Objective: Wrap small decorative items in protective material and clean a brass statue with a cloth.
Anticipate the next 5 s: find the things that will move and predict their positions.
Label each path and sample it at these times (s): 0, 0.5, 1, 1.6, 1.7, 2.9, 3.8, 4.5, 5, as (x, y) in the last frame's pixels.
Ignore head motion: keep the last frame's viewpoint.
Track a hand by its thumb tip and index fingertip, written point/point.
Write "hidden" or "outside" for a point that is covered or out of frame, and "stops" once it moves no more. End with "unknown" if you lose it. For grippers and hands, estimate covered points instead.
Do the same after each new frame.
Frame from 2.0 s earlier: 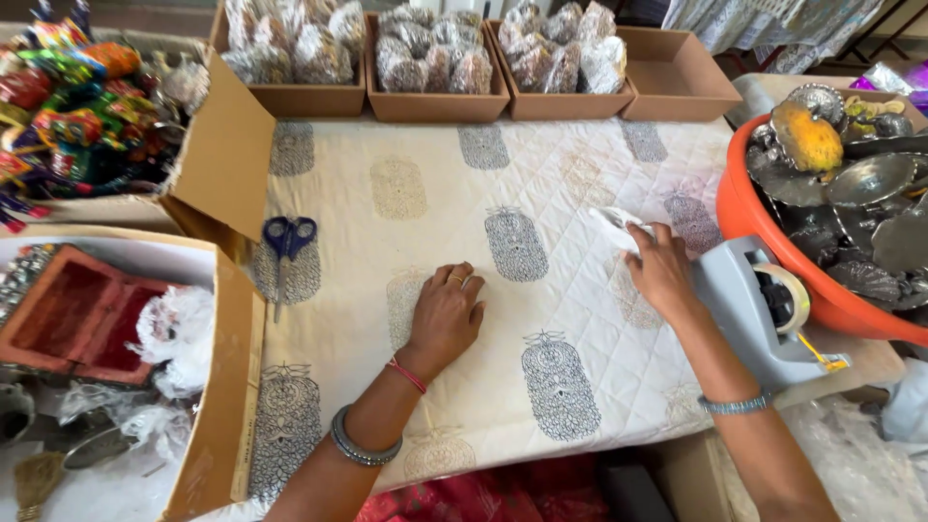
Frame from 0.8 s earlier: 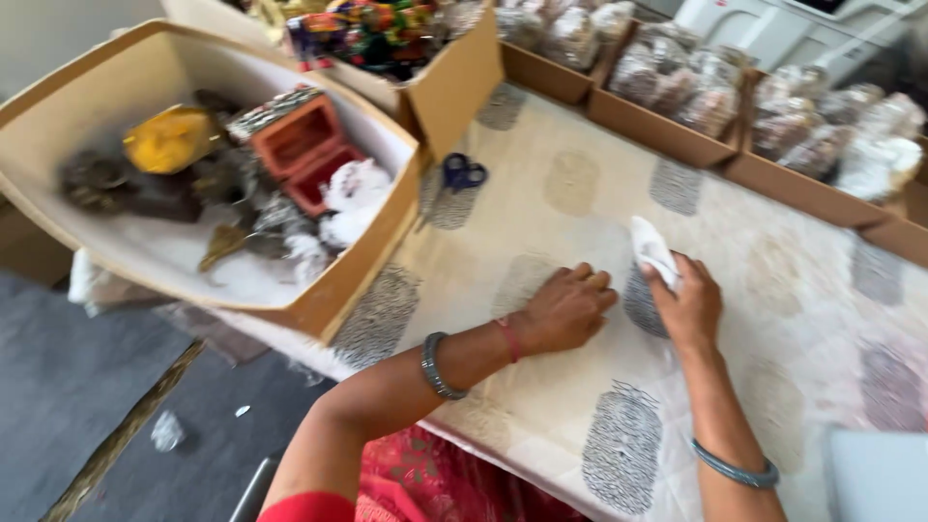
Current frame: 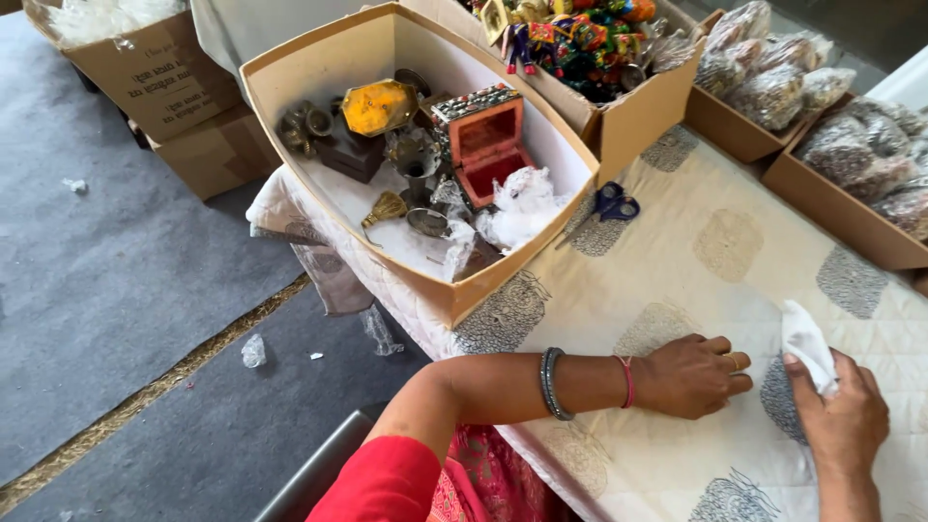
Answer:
brass statue: (380, 112) (380, 112) (380, 102) (381, 92) (375, 94) (350, 37) (711, 337) (802, 344) (813, 371)
white cleaning cloth: (806, 345) (800, 340) (817, 348) (807, 344) (810, 341) (812, 340) (808, 335) (853, 335) (886, 333)
left hand: (724, 405)/(732, 386) (710, 453)/(740, 437) (431, 110)/(451, 50) (372, 105)/(359, 63) (361, 111)/(355, 73) (298, 26)/(303, 11) (676, 290)/(697, 303) (743, 292)/(774, 304) (795, 398)/(781, 359)
right hand: (786, 361)/(822, 366) (785, 355)/(827, 360) (793, 358)/(826, 365) (785, 353)/(822, 362) (786, 349)/(822, 359) (788, 347)/(825, 357) (798, 341)/(825, 344) (886, 362)/(853, 355) (898, 364)/(875, 360)

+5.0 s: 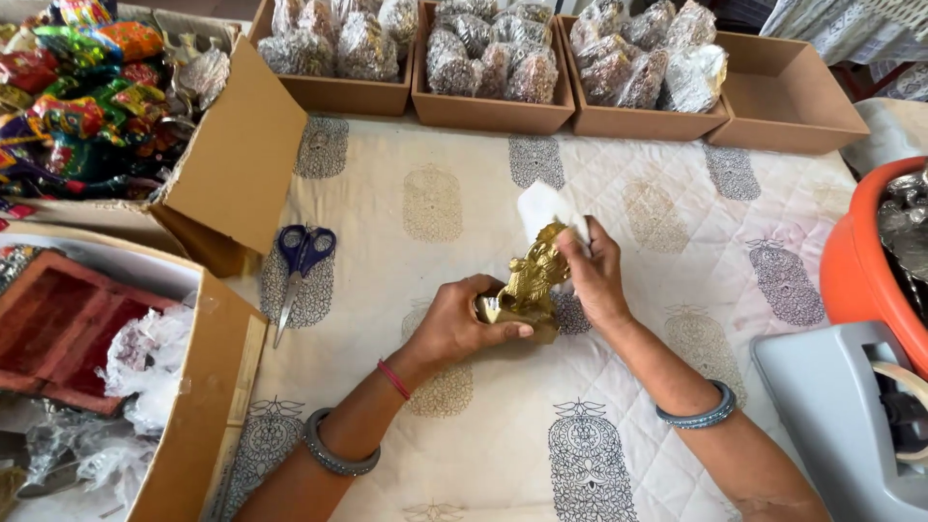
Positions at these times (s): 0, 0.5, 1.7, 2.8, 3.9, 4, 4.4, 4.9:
brass statue: (531, 284) (487, 260) (493, 274) (498, 269) (498, 272) (499, 272) (491, 277) (499, 245)
white cleaning cloth: (548, 212) (541, 224) (512, 234) (541, 259) (532, 224) (533, 225) (517, 264) (484, 286)
left hand: (528, 332)/(508, 293) (498, 308)/(467, 277) (508, 329)/(482, 278) stops
right hand: (569, 233)/(561, 233) (550, 242)/(550, 217) (517, 277)/(511, 244) (583, 273)/(548, 270) (543, 262)/(531, 231) (548, 270)/(535, 239) (560, 292)/(533, 274) (529, 305)/(484, 291)

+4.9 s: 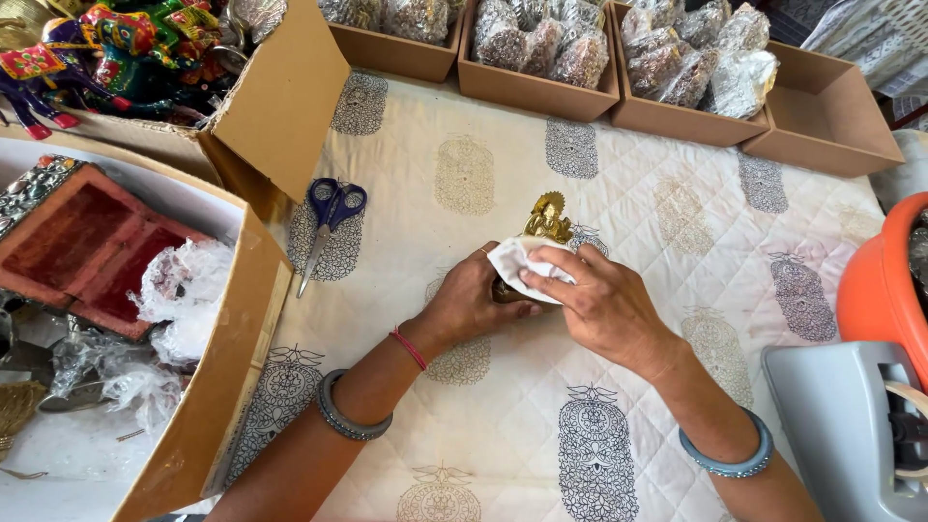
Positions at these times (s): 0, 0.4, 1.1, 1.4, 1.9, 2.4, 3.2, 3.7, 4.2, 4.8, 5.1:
brass statue: (544, 229) (538, 255) (530, 271) (531, 265) (539, 238) (544, 248) (535, 269) (535, 264) (527, 249) (542, 274) (539, 267)
white cleaning cloth: (526, 267) (576, 256) (545, 240) (557, 235) (547, 274) (528, 298) (580, 235) (573, 236) (556, 250) (562, 214) (574, 214)
left hand: (535, 313)/(528, 260) (538, 315)/(521, 265) (536, 315)/(520, 268) (538, 315)/(521, 264) (536, 312)/(516, 265) (529, 317)/(527, 269) (530, 325)/(525, 276) (533, 320)/(517, 276) (541, 317)/(514, 273) (535, 326)/(534, 276) (535, 322)/(529, 273)
right hand: (569, 292)/(526, 272) (617, 273)/(579, 264) (588, 271)/(545, 247) (606, 265)/(561, 247) (602, 286)/(559, 281) (573, 317)/(533, 302) (601, 264)/(564, 222) (585, 262)/(565, 211) (572, 283)/(559, 241) (597, 264)/(572, 211) (599, 259)/(585, 212)

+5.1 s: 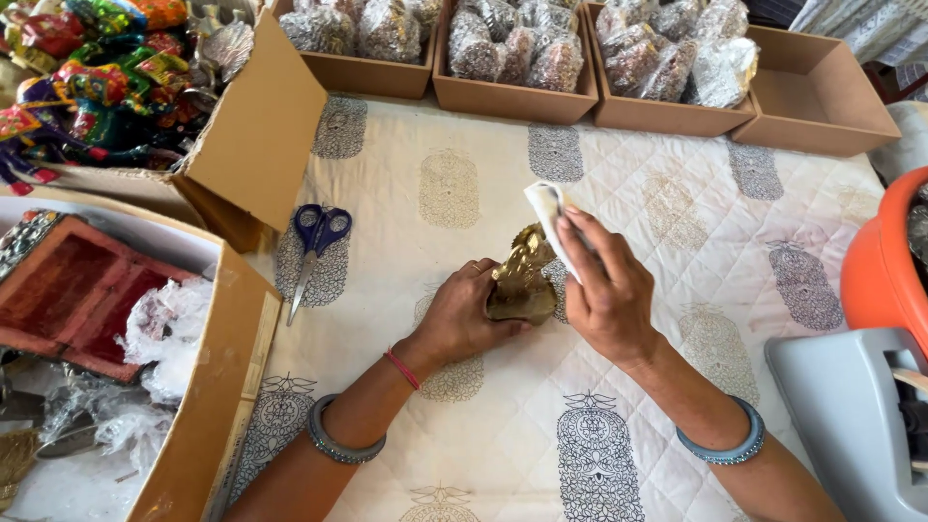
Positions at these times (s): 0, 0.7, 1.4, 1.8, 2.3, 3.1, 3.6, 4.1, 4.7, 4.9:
brass statue: (523, 276) (501, 287) (514, 275) (514, 252) (509, 280) (514, 252) (520, 279) stops
white cleaning cloth: (551, 222) (522, 251) (538, 237) (531, 266) (532, 238) (523, 274) (563, 237) (548, 275) (579, 310) (586, 332)
right hand: (580, 265)/(560, 220) (541, 300)/(506, 268) (577, 274)/(544, 248) (564, 285)/(533, 279) (558, 283)/(524, 249) (547, 306)/(513, 287) (590, 275)/(561, 251) (564, 302)/(546, 294) (579, 304)/(554, 289) (577, 319)/(567, 290)

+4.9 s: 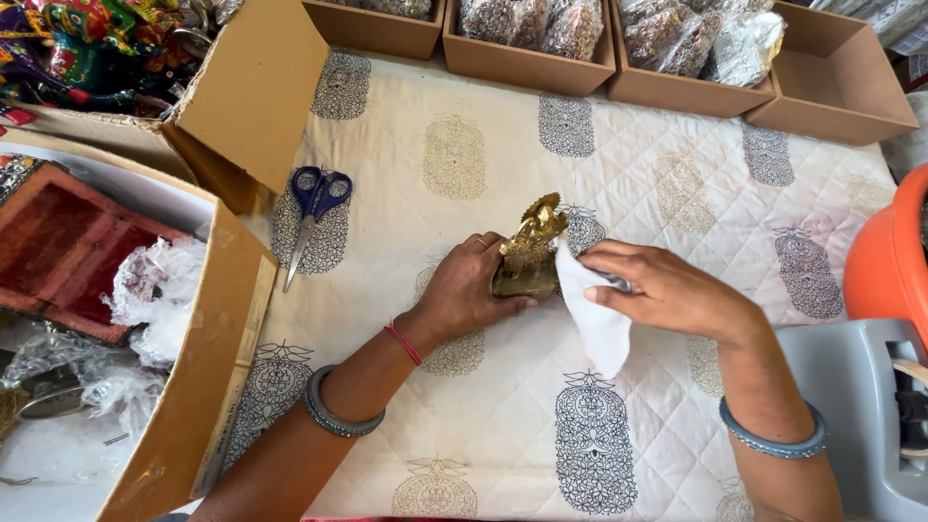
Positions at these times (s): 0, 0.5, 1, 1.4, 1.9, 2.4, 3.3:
brass statue: (531, 249) (535, 252) (516, 233) (521, 231) (531, 235) (533, 241) (527, 246)
white cleaning cloth: (594, 309) (606, 308) (603, 299) (607, 246) (535, 268) (534, 277) (587, 230)
left hand: (530, 307)/(514, 258) (533, 309)/(522, 258) (527, 288)/(505, 249) (537, 291)/(509, 244) (528, 307)/(500, 266) stops
right hand: (587, 295)/(577, 265) (701, 186)/(605, 162) (595, 292)/(593, 227) (604, 259)/(602, 203) (564, 280)/(531, 282) (570, 287)/(526, 284) (607, 258)/(576, 215)

